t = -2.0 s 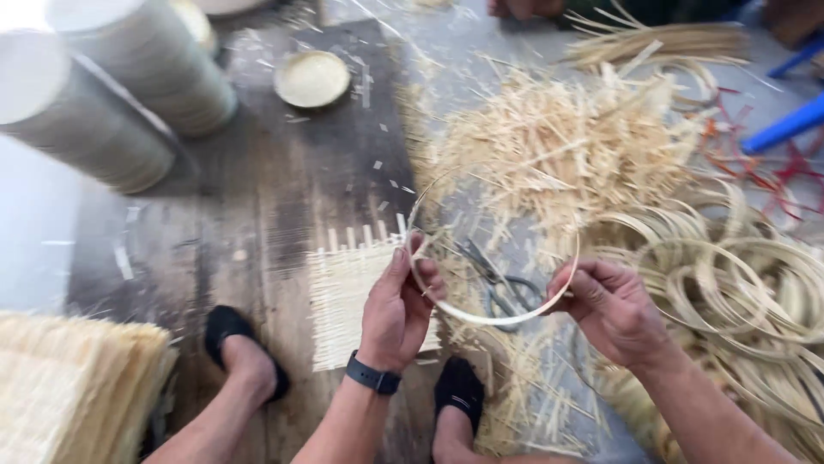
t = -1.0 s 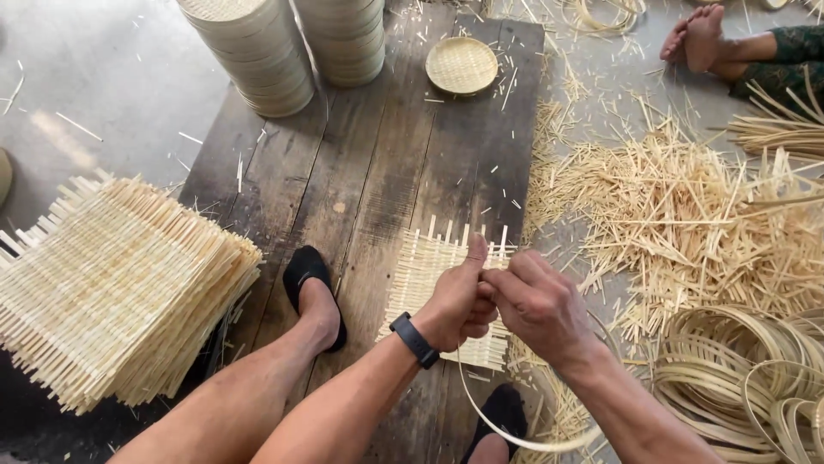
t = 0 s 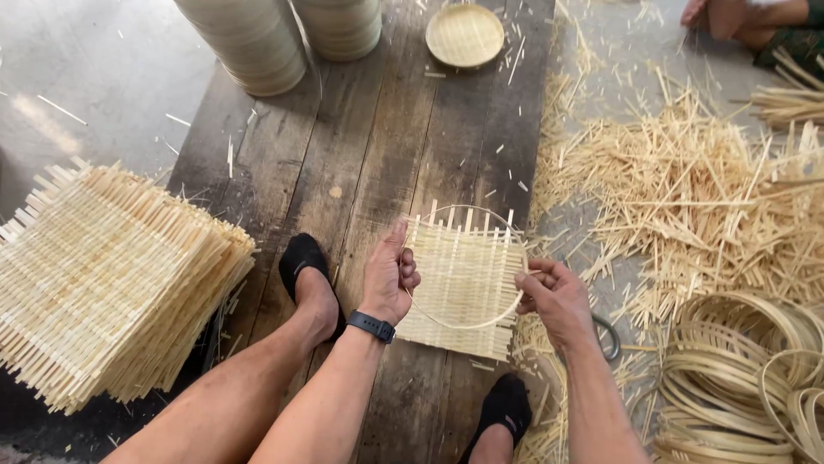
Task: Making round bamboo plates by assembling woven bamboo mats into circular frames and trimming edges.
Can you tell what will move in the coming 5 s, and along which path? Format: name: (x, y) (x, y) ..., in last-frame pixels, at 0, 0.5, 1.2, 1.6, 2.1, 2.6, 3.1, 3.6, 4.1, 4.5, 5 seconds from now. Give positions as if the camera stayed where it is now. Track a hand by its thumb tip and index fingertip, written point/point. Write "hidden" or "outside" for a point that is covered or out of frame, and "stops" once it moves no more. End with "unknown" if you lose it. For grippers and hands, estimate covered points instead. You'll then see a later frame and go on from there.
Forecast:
thin bamboo hoop: (466, 267) (455, 291) (459, 296) (456, 293) (463, 268) (464, 286) (460, 277) (457, 276) (455, 285) (456, 291) (458, 280)
woven bamboo mat: (460, 286) (460, 286) (460, 286) (460, 286) (465, 254) (467, 274) (463, 263) (459, 266) (457, 278) (458, 284) (461, 276)
left hand: (403, 233)/(409, 237) (410, 279)/(407, 269) (413, 283)/(407, 276) (409, 282)/(404, 276) (453, 234)/(453, 225) (463, 234)/(459, 229) (460, 235)/(458, 232) (458, 225)/(448, 233) (457, 231)/(444, 229) (419, 255)/(412, 260) (438, 261)/(429, 255)
right hand: (518, 277)/(522, 270) (500, 297)/(508, 290) (503, 298)/(512, 293) (500, 296)/(508, 291) (458, 310)/(455, 326) (439, 323)/(441, 333) (459, 274)/(464, 270) (479, 233)/(481, 232) (477, 230)/(479, 238) (430, 236)/(447, 239) (546, 259)/(551, 257)

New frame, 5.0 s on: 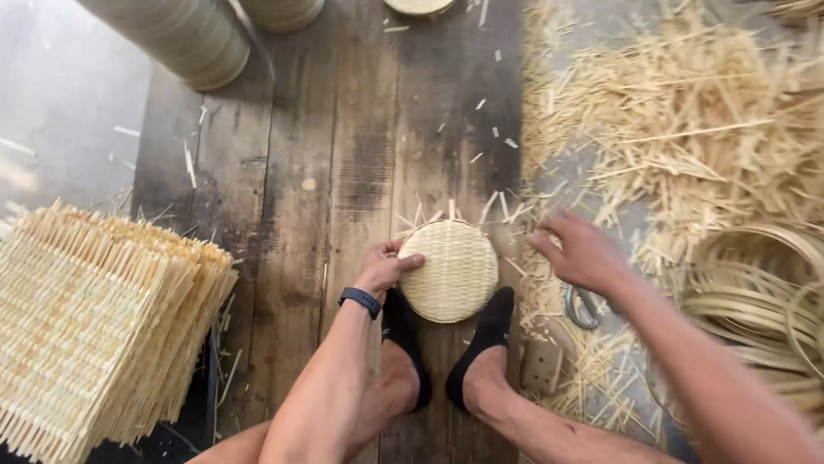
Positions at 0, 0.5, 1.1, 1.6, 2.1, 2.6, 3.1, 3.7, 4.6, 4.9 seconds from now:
thin bamboo hoop: (448, 271) (465, 270) (480, 252) (488, 276) (492, 276) (490, 276) (480, 278) (481, 279) (481, 279) (475, 282)
woven bamboo mat: (448, 271) (466, 273) (478, 261) (484, 279) (486, 281) (484, 282) (475, 276) stops
large metal scissors: (581, 299) (595, 275) (596, 289) (561, 272) (554, 274) (548, 266) (549, 270) (555, 279) (540, 269) (551, 282)
round wooden mold with knob: hidden (466, 267) (481, 250) (488, 275) (492, 276) (491, 276) (480, 278) (483, 277) (484, 278) (478, 281)
left hand: (422, 255)/(413, 248) (457, 306)/(466, 283) (501, 299)/(498, 242) (494, 313)/(498, 247) (503, 308)/(498, 245) (480, 313)/(507, 258) (483, 316)/(512, 261) (497, 308)/(484, 243) (490, 318)/(499, 256) (496, 319)/(499, 256)
right hand: (539, 240)/(544, 235) (594, 313)/(610, 295) (577, 323)/(595, 316) (564, 291)/(589, 270) (559, 282)/(585, 278) (562, 279)/(581, 277) (570, 277)/(579, 277) (568, 287)/(581, 286) (545, 288)/(571, 275) (566, 291)/(573, 286)

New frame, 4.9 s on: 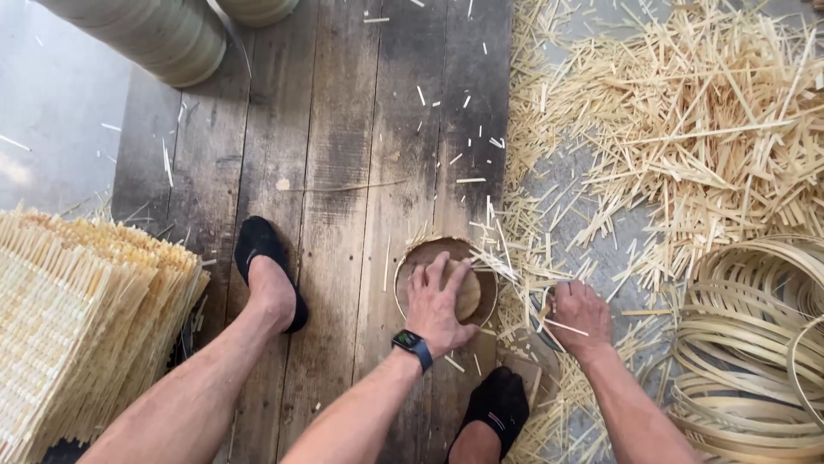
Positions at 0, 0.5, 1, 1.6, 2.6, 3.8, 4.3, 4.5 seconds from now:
large metal scissors: (534, 290) (531, 295) (525, 293) (522, 284) (527, 293) (589, 288) stops
left hand: (466, 328)/(471, 262) (448, 334)/(480, 282) (478, 325)/(461, 262) (462, 331)/(472, 270) (439, 341)/(481, 296) (435, 242)/(431, 241) (409, 279)/(400, 277) (412, 316)/(418, 315)
right hand: (551, 300)/(559, 295) (533, 302)/(554, 293) (521, 304)/(552, 292) (539, 297)/(558, 295) (544, 306)/(554, 304) (491, 320)/(498, 322) (492, 326)/(491, 325) (481, 338)/(478, 332)

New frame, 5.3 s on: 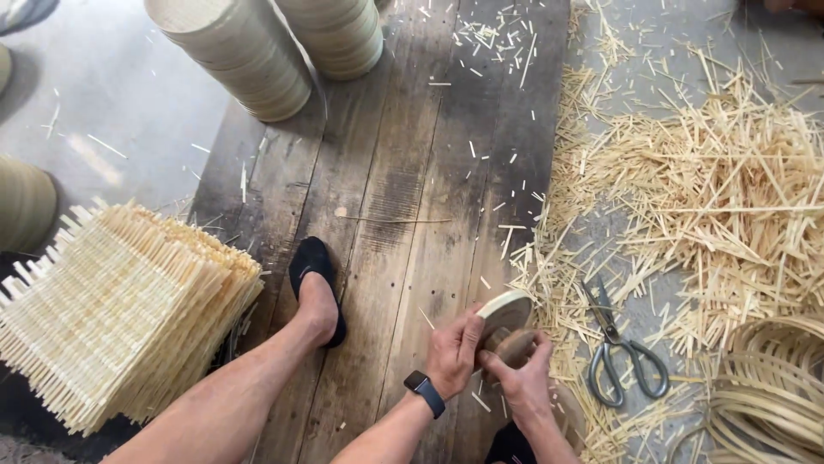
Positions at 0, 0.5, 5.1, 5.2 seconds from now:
thin bamboo hoop: (497, 322) (442, 367) outside outside
woven bamboo mat: (497, 320) (442, 367) outside outside
round wooden mold with knob: (507, 335) (549, 368) (461, 329) (461, 329)
woven bamboo mat: hidden (111, 300) (121, 143) (200, 163)
left hand: (478, 319)/(482, 309) (400, 342)/(400, 346) outside (99, 160)/(70, 140)
right hand: (485, 357)/(529, 333) (568, 386)/(564, 352) unknown

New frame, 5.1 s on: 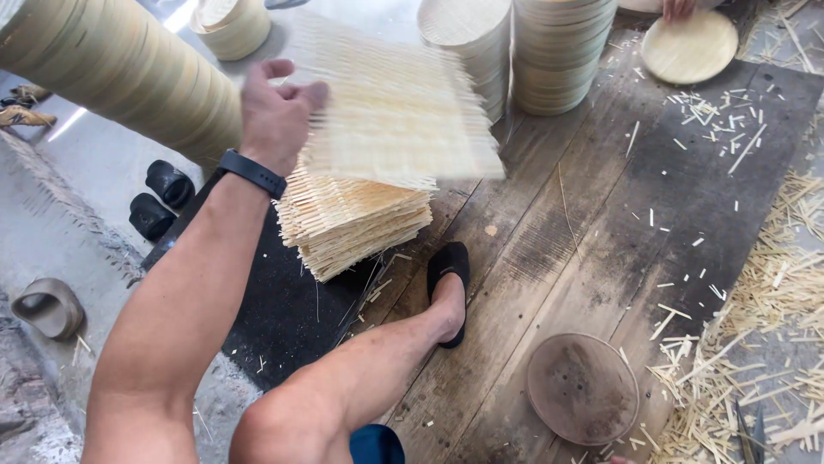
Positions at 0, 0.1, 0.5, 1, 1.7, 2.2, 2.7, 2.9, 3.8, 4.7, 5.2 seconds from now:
woven bamboo mat: (393, 106) (453, 144) (606, 403) (612, 392) (627, 389) (644, 401) stops
thin bamboo hoop: hidden hidden hidden hidden hidden hidden outside outside (699, 415) (658, 374) (607, 398)
left hand: (318, 78)/(299, 65) (390, 114)/(365, 91) (535, 362)/(531, 354) (529, 365)/(521, 346) (548, 425)/(544, 417) (550, 439)/(546, 457) (763, 432)/(779, 440) (771, 449)/(784, 463) (643, 319)/(665, 356) (591, 315)/(604, 308) (559, 357)/(554, 347)

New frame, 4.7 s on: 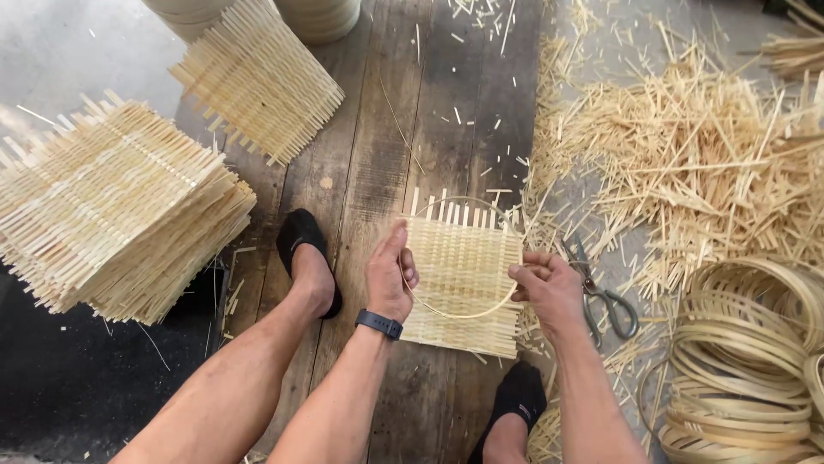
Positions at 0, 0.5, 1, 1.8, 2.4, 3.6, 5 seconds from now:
large metal scissors: (595, 291) (595, 291) (595, 291) (595, 291) (595, 291) (595, 291) (575, 296)
woven bamboo mat: (460, 284) (460, 284) (460, 284) (460, 284) (454, 262) (452, 248) (495, 272)
thin bamboo hoop: (463, 256) (449, 290) (451, 287) (454, 310) (455, 286) (449, 277) (459, 279)
left hand: (396, 232)/(404, 221) (402, 276)/(397, 269) (406, 276)/(399, 268) (403, 294)/(398, 288) (447, 241)/(450, 235) (443, 228)/(439, 234) (494, 290)/(442, 249)
right hand: (514, 267)/(518, 259) (495, 290)/(505, 284) (497, 287)/(506, 281) (497, 305)/(504, 299) (439, 326)/(434, 347) (463, 232)/(461, 231) (572, 327)/(594, 312)

